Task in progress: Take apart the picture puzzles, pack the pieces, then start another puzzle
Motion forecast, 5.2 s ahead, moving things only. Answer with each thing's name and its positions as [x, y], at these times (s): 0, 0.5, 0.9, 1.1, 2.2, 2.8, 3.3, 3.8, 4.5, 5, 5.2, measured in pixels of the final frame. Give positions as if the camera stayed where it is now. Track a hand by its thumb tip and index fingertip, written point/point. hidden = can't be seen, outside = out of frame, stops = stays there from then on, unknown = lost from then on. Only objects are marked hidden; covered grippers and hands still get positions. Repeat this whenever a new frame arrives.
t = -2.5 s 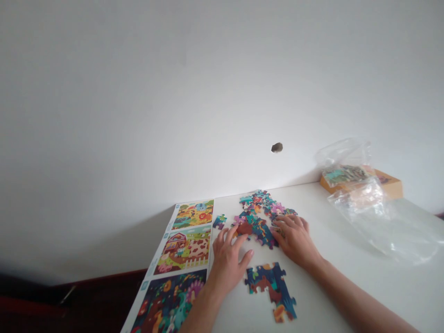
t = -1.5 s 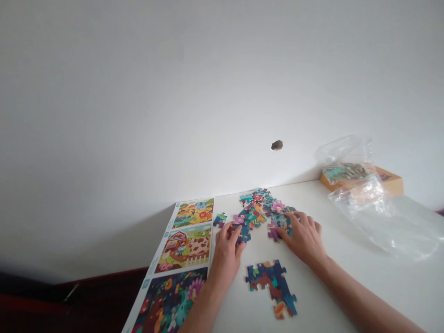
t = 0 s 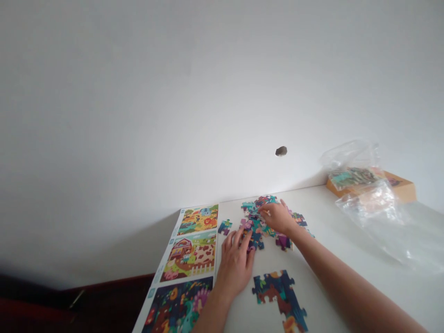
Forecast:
reddish-brown puzzle piece: hidden hidden [264, 215] [263, 212] [235, 241] [237, 240] [242, 237] [246, 235] [275, 243] [277, 253] [274, 256]
partly assembled dark blue puzzle section: [280, 290] [280, 290] [280, 290] [280, 290] [282, 276] [285, 283] stops
left hand: [250, 249]/[253, 231] [250, 249]/[253, 232] [250, 249]/[252, 232] [250, 249]/[253, 232] [225, 241]/[233, 235] [247, 252]/[247, 235] [237, 245]/[243, 231] [241, 242]/[246, 237] [242, 249]/[247, 234] [270, 287]/[278, 273] [267, 275]/[263, 245]
right hand: [263, 213]/[259, 212] [266, 213]/[259, 204] [263, 219]/[260, 215] [268, 214]/[263, 206] [279, 270]/[273, 250] [289, 237]/[289, 223] [287, 235]/[284, 234] [278, 244]/[272, 232] [283, 243]/[278, 233] [284, 243]/[277, 241] [281, 247]/[276, 244]

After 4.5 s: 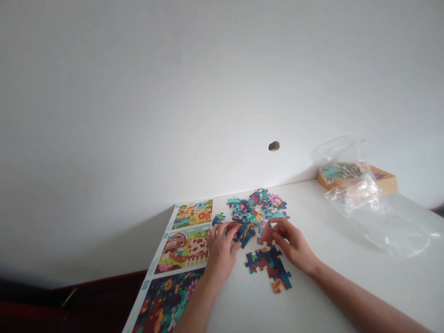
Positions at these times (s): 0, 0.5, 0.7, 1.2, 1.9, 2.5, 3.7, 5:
reddish-brown puzzle piece: [266, 234] [267, 243] [264, 246] [261, 245] [260, 255] [261, 285] stops
left hand: [235, 240]/[240, 227] [260, 274]/[268, 262] [258, 264]/[254, 236] [254, 256]/[253, 236] [250, 258]/[252, 243] [247, 262]/[252, 259] [249, 265]/[252, 260] unknown
right hand: [274, 233]/[269, 224] [274, 233]/[268, 232] [271, 237]/[267, 235] [268, 240]/[265, 239] [271, 267]/[265, 248] [276, 311]/[264, 279] [277, 311]/[261, 277] [274, 299]/[259, 278]

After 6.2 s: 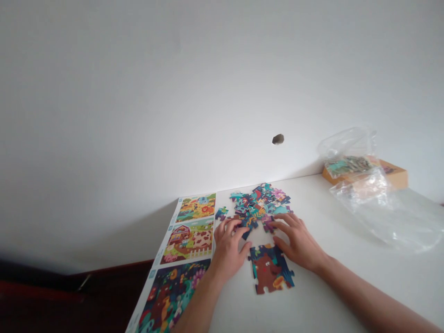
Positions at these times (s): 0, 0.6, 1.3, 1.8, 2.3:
left hand: [247, 241]/[250, 231] [233, 230]/[237, 224] [244, 241]/[251, 228] stops
right hand: [278, 238]/[269, 227] [275, 235]/[266, 223] [276, 228]/[268, 218] [278, 203]/[279, 191] [279, 207]/[277, 198]

